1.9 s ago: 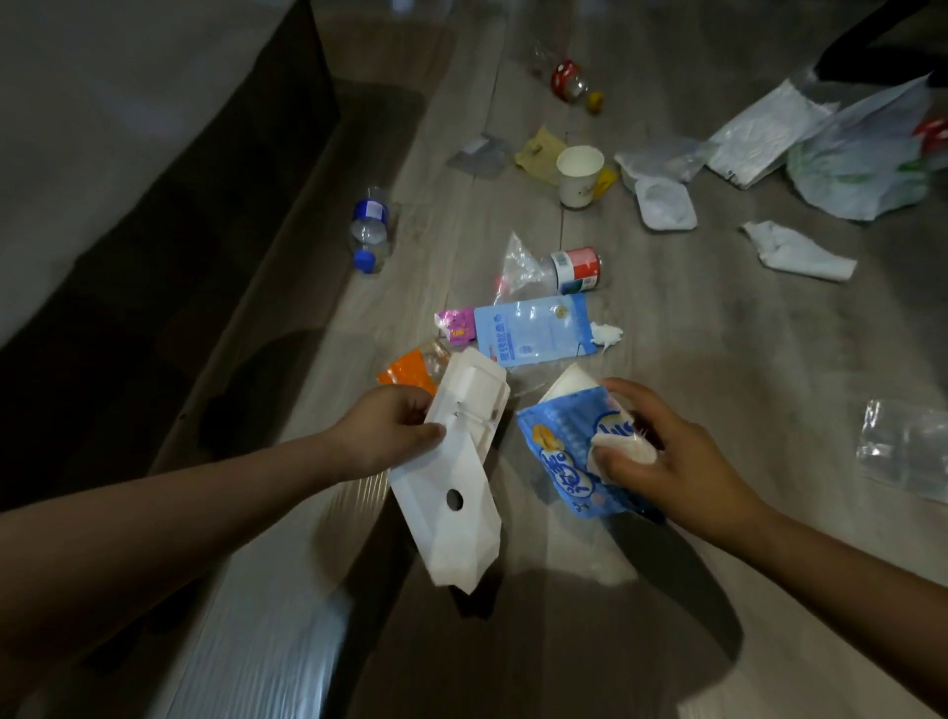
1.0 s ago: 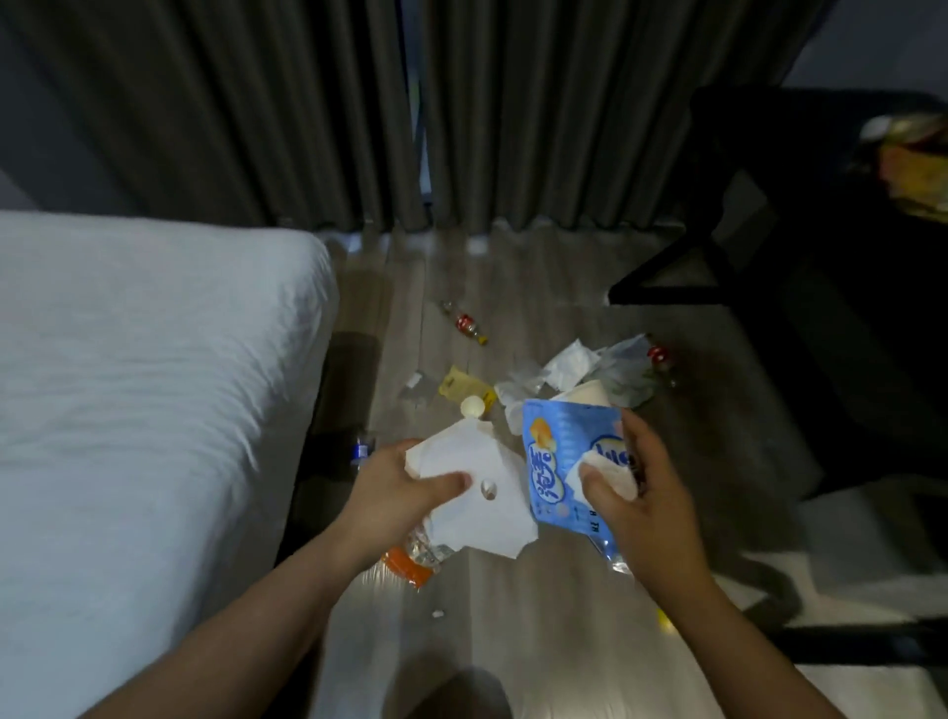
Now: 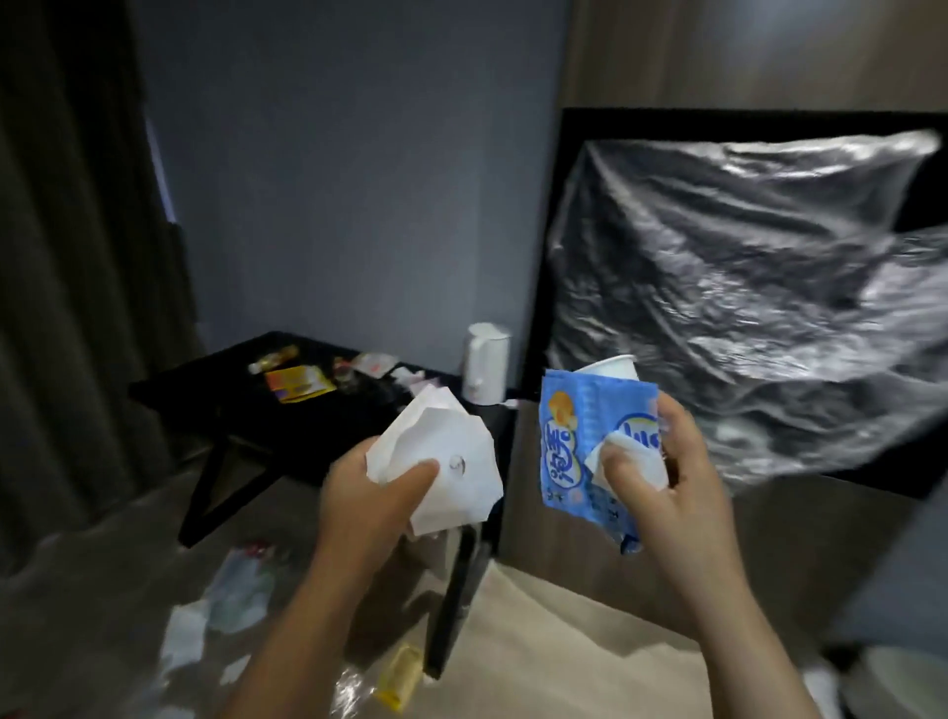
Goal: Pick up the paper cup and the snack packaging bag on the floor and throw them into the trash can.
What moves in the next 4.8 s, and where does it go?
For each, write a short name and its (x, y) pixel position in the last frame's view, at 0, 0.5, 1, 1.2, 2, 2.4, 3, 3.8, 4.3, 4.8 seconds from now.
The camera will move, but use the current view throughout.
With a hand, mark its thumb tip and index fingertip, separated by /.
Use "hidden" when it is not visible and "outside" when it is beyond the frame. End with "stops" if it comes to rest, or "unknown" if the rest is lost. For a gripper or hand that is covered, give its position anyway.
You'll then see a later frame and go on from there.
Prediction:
white cardboard packaging: (441, 463) outside outside outside outside outside outside outside outside outside
blue snack bag with paper cup and tissue: (595, 449) outside outside outside outside outside outside outside outside outside
left hand: (438, 463)/(417, 453) outside outside outside outside outside outside outside outside outside
right hand: (610, 458)/(634, 395) outside outside outside outside outside outside outside outside outside

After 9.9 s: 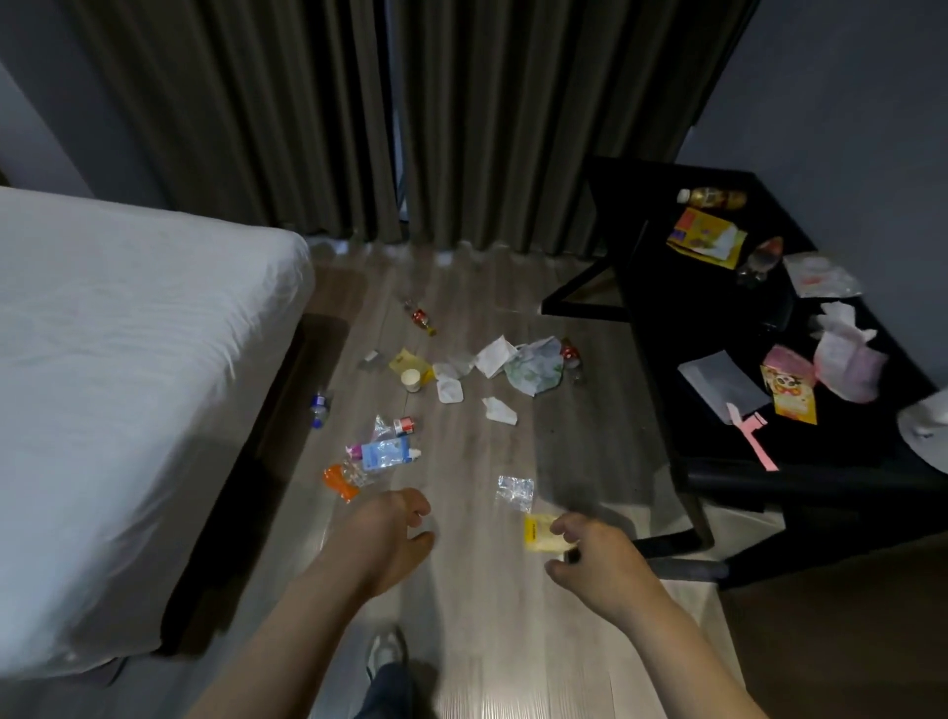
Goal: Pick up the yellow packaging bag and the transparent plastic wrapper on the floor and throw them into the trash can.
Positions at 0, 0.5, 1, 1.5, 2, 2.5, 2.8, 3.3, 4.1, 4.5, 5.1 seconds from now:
yellow packaging bag: (545, 532) (545, 532) (545, 532) (545, 532) (545, 532) (545, 532) (545, 532) (545, 532) (544, 531) (537, 523) (557, 505)
white tissue sheet: (499, 411) (499, 411) (499, 411) (499, 411) (499, 411) (499, 411) (495, 408) (495, 447) (505, 468) stops
left hand: (436, 529)/(434, 502) (436, 397)/(437, 386) (474, 399)/(476, 392) (474, 466)/(476, 459) (463, 455)/(464, 448) (452, 451)/(454, 445) (454, 457)/(454, 453) (457, 464)/(457, 462) (475, 479)/(477, 475) stops
right hand: (546, 563)/(548, 525) (523, 439)/(527, 424) (539, 410)/(542, 398) (521, 485)/(527, 471) (503, 458)/(506, 446) (493, 436)/(499, 423) (491, 428)/(498, 408) (501, 461)/(508, 457) (536, 543)/(542, 492) (527, 527)/(542, 489) (547, 504)/(558, 491)

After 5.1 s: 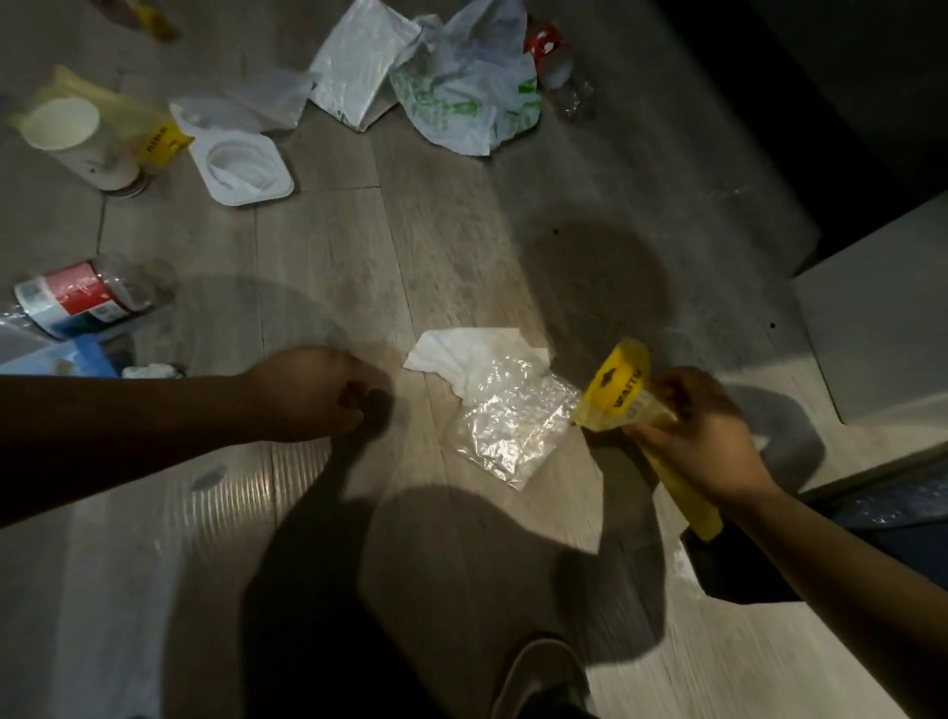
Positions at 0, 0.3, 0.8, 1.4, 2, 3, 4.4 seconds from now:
yellow packaging bag: (640, 420) (519, 423) (496, 409) (377, 413) (211, 448) (265, 425) (286, 417)
small transparent plastic wrapper: (514, 420) (514, 420) (450, 430) (365, 444) (212, 471) (262, 449) (275, 451)
white tissue sheet: (471, 357) (471, 357) (429, 343) (257, 380) hidden (147, 379) (175, 370)
bunch of blue, orange and clear wrappers: (59, 360) (59, 360) (59, 360) (59, 360) (59, 360) (61, 391) (81, 398)
left hand: (363, 410)/(376, 396) (346, 410)/(358, 395) (290, 427)/(290, 416) (126, 469)/(127, 457) outside (81, 470)/outside (83, 428)/outside
right hand: (627, 431)/(648, 382) (530, 455)/(520, 370) (491, 440)/(452, 348) (345, 415)/(322, 379) (186, 437)/(162, 399) (249, 416)/(221, 376) (254, 409)/(244, 365)

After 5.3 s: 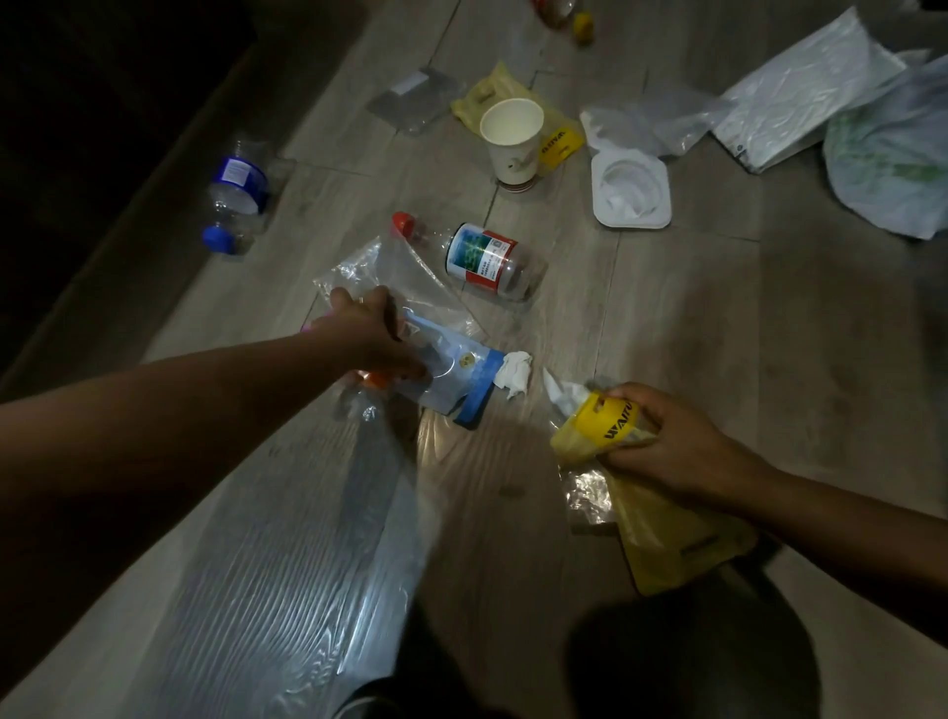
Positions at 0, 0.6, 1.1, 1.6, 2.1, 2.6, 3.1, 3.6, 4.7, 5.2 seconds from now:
yellow packaging bag: (655, 497) (651, 488) (705, 450) hidden hidden hidden hidden hidden hidden hidden
small transparent plastic wrapper: (585, 494) (584, 483) (624, 436) hidden hidden hidden hidden hidden hidden hidden
white tissue sheet: (563, 393) (563, 385) (616, 324) hidden hidden hidden hidden hidden hidden hidden
bunch of blue, orange and clear wrappers: (437, 363) (435, 375) (480, 328) hidden hidden hidden hidden hidden hidden hidden
left hand: (427, 374)/(395, 302) (429, 358)/(408, 325) (463, 316)/(432, 303) unknown
right hand: (594, 451)/(593, 394) (593, 446)/(593, 390) (647, 402)/(653, 355) unknown

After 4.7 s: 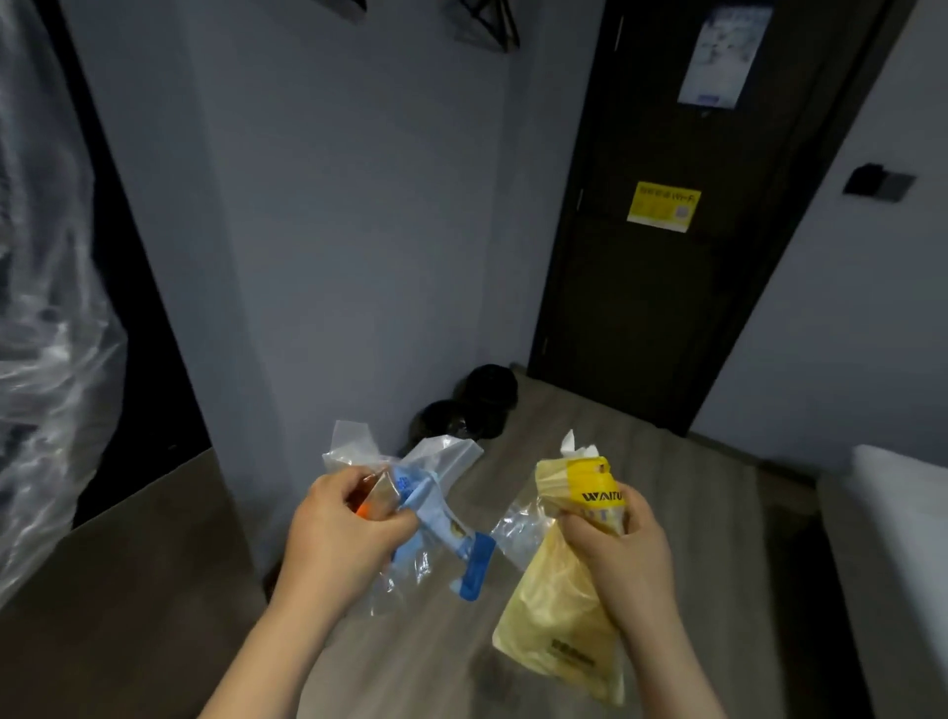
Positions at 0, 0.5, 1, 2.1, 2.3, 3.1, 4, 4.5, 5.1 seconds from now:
yellow packaging bag: (564, 581) (564, 424) (576, 348) (525, 298) (523, 299) (505, 365) (494, 395) (454, 405) (447, 381)
small transparent plastic wrapper: (520, 531) (539, 410) (555, 347) (510, 302) hidden hidden (480, 399) (468, 389) (454, 376)
white tissue sheet: (575, 446) (575, 358) (580, 306) (521, 279) (518, 282) (499, 355) (476, 384) (464, 400) (460, 383)
bunch of blue, orange and clear wrappers: (425, 511) (474, 394) (500, 339) (482, 296) (483, 302) (469, 385) (462, 404) hidden hidden
left hand: (404, 525)/(398, 499) (462, 401)/(464, 378) (491, 342)/(489, 334) (474, 296)/(469, 293) (476, 302)/(471, 300) (465, 385)/(458, 382) (460, 408)/(457, 410) (440, 416)/(438, 418) (442, 386)/(438, 388)
right hand: (562, 517)/(583, 486) (566, 400)/(578, 382) (574, 334)/(584, 325) (523, 292)/(527, 288) (520, 295)/(523, 289) (502, 363)/(506, 360) (489, 393)/(493, 388) (459, 403)/(469, 396) (462, 382)/(457, 380)

